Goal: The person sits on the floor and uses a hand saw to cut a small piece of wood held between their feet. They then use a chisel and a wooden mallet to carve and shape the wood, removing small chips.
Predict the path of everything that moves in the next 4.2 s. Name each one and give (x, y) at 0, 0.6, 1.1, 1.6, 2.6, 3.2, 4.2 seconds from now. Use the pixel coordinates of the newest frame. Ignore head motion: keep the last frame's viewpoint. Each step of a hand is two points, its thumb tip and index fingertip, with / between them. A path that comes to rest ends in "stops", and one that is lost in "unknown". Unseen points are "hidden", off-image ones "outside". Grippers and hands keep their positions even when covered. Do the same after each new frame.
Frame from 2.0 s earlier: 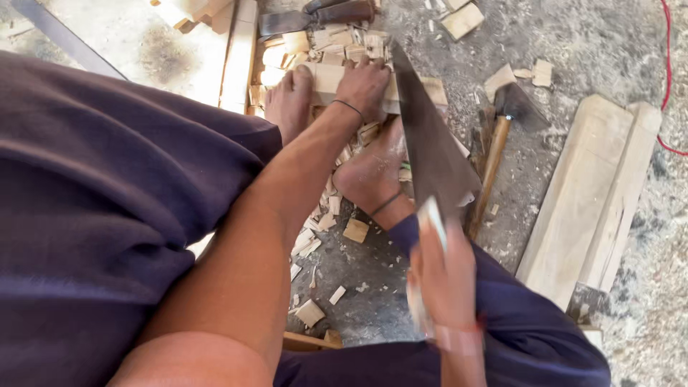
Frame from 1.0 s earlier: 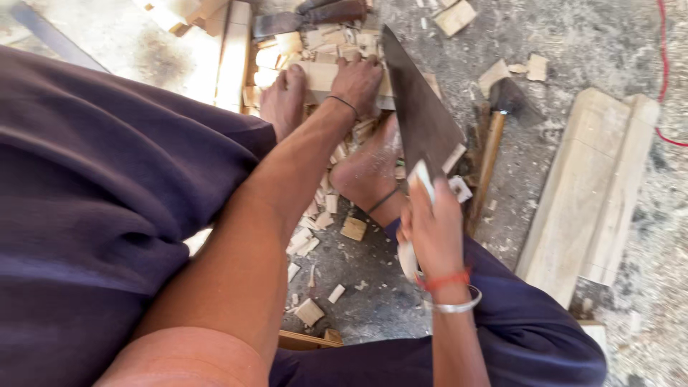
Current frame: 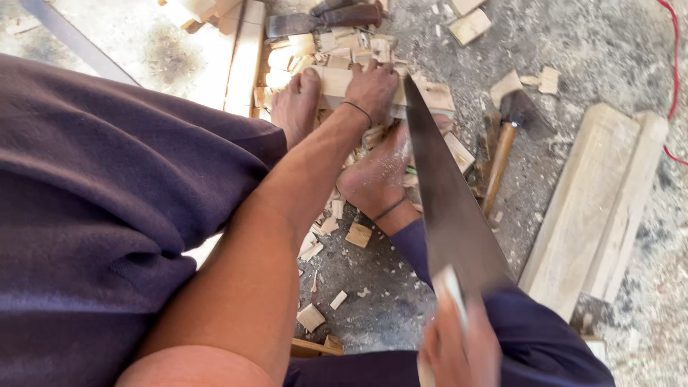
hand saw with white handle: (454, 220) (458, 242) (496, 226) (467, 215) (443, 198) (518, 258) (474, 210)
left hand: (381, 117)/(387, 85) (381, 116)/(389, 83) (382, 113)/(389, 80) (380, 104)/(390, 78) (381, 107)/(389, 82) (385, 116)/(384, 74) (379, 119)/(386, 85)
right hand: (443, 296)/(437, 294) (449, 313)/(444, 317) (490, 326)/(484, 308) (467, 301)/(464, 281) (432, 278)/(424, 285) (499, 339)/(495, 328) (464, 300)/(461, 271)

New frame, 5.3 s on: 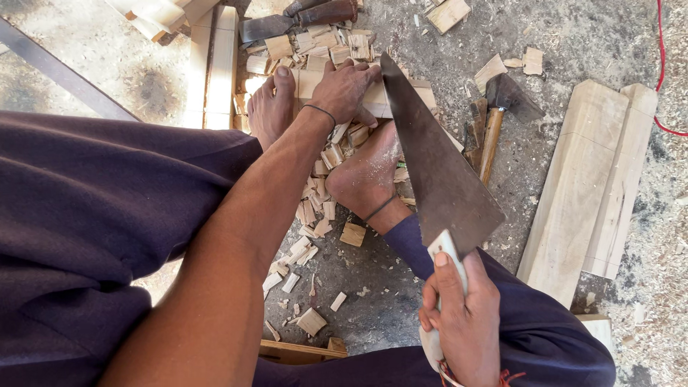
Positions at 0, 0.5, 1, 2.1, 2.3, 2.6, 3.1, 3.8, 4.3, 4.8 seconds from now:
hand saw with white handle: (441, 175) (438, 174) (435, 171) (432, 167) (414, 127) (431, 167) (448, 204) (420, 141) (420, 153) (426, 172)
right hand: (439, 255)/(427, 262) (436, 251)/(422, 251) (435, 253)/(423, 258) (426, 246)/(420, 239) (409, 191)/(405, 207) (425, 249)/(415, 242) (449, 289)/(440, 274) (417, 210)/(413, 224) (421, 232)/(415, 239) (426, 263)/(418, 261)

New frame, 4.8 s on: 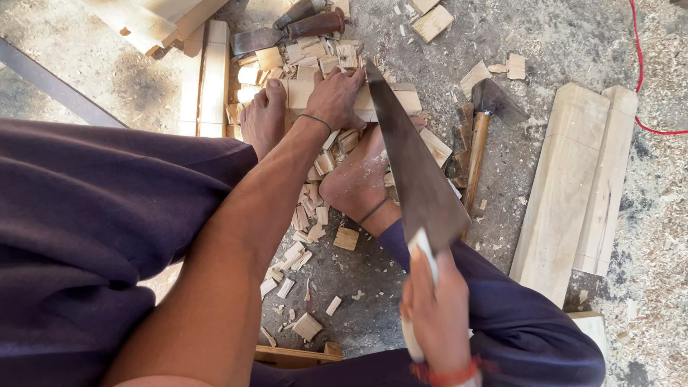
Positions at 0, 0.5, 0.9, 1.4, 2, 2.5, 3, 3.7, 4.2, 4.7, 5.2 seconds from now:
hand saw with white handle: (416, 176) (418, 184) (434, 231) (441, 233) (442, 228) (442, 231) (438, 229) (403, 146) (401, 139) (404, 160) (412, 185)
right hand: (418, 265)/(411, 263) (417, 264)/(418, 256) (425, 308)/(426, 293) (444, 316)/(446, 290) (449, 289)/(440, 276) (447, 303)/(439, 314) (423, 299)/(423, 283) (410, 225)/(406, 234) (404, 202)/(402, 217) (409, 237)/(405, 248) (412, 260)/(409, 241)

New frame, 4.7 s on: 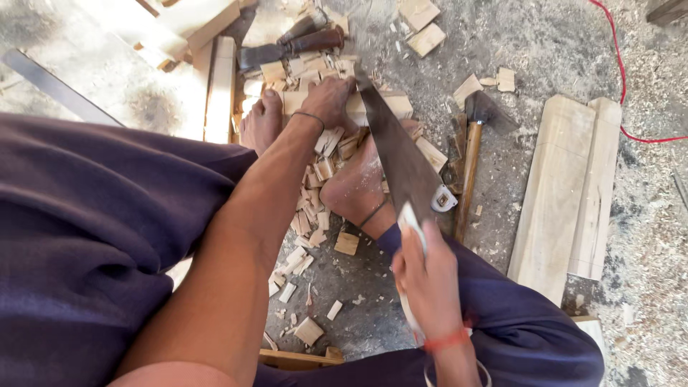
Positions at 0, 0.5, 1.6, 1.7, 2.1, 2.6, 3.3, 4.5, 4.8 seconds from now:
hand saw with white handle: (401, 166) (409, 189) (465, 232) (468, 227) (500, 237) (559, 193) (457, 165) (433, 199) (433, 204)
short wooden block with saw cuts: (334, 108) (333, 108) (332, 105) (332, 105) (337, 75) (297, 17) (319, 93) (336, 122) (344, 127)
left hand: (353, 134)/(349, 95) (354, 133)/(350, 90) (357, 129)/(353, 86) (350, 129)/(347, 88) (337, 100)/(350, 49) (301, 20)/outside (312, 106)/(356, 127) (356, 139)/(364, 108) (362, 147)/(372, 114)
right hand: (407, 240)/(404, 251) (410, 261)/(408, 243) (479, 333)/(481, 298) (480, 336)/(481, 301) (489, 353)/(481, 311) (536, 308)/(509, 291) (444, 232)/(434, 211) (443, 280)/(426, 268) (444, 280)/(433, 262)

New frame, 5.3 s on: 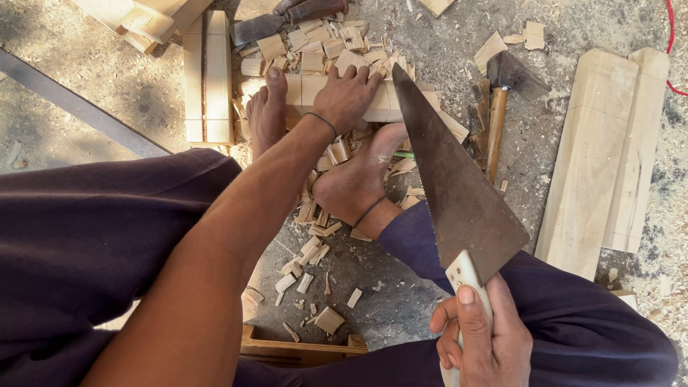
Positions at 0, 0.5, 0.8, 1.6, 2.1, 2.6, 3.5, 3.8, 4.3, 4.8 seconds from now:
hand saw with white handle: (458, 193) (462, 207) (428, 156) (467, 217) (462, 212) (460, 208) (468, 211) (433, 163) (571, 242) outside
short wooden block with saw cuts: (353, 99) (352, 96) (353, 93) (355, 95) (352, 92) (350, 90) (349, 88) (345, 86) (349, 62) outside
left hand: (362, 133)/(375, 72) (355, 125)/(368, 74) (359, 124)/(369, 73) (357, 122)/(368, 73) (357, 122)/(365, 67) (357, 118)/(363, 69) (355, 118)/(363, 70) (355, 114)/(363, 69) (362, 87)/(364, 33) outside
right hand: (468, 280)/(460, 253) (485, 312)/(479, 273) (428, 230)/(422, 229) (482, 309)/(481, 272) (469, 311)/(471, 277) (471, 299)/(470, 275) (474, 298)/(470, 271) (450, 260)/(445, 262) (584, 327)/(555, 325) outside/(658, 298)

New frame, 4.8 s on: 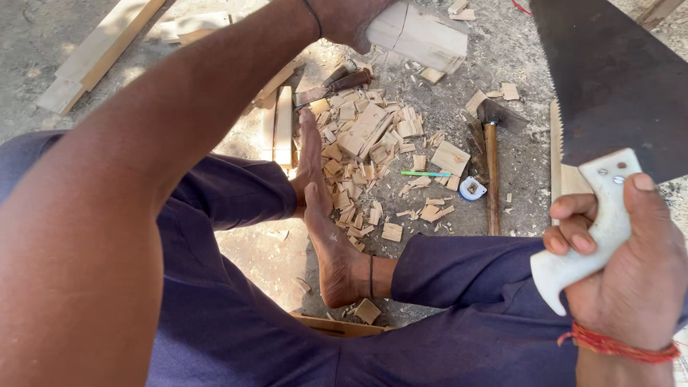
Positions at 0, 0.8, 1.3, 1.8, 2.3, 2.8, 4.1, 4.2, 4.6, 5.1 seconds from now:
hand saw with white handle: (613, 97) (597, 141) (571, 111) (531, 112) (476, 124) (433, 102) (436, 110) stops
short wooden block with saw cuts: (382, 22) (420, 71) (405, 70) (384, 59) (377, 109) (319, 135) (303, 140) (304, 134) stops
left hand: (362, 52)/(393, 5) (385, 87)/(433, 49) (371, 89)/(409, 47) (347, 68)/(390, 37) (354, 117)/(382, 87) (317, 146)/(322, 128) (335, 140)/(333, 132) (337, 135)/(335, 125) (333, 132)/(332, 126) (332, 138)/(330, 127)
right hand: (642, 187)/(594, 190) (622, 220)/(580, 221) (602, 188)/(566, 188) (547, 165)/(517, 171) (505, 161)/(479, 166) (425, 139)/(437, 126) (425, 188)/(429, 174) (430, 187)/(433, 176) (415, 188)/(417, 177) (385, 177)/(388, 170)

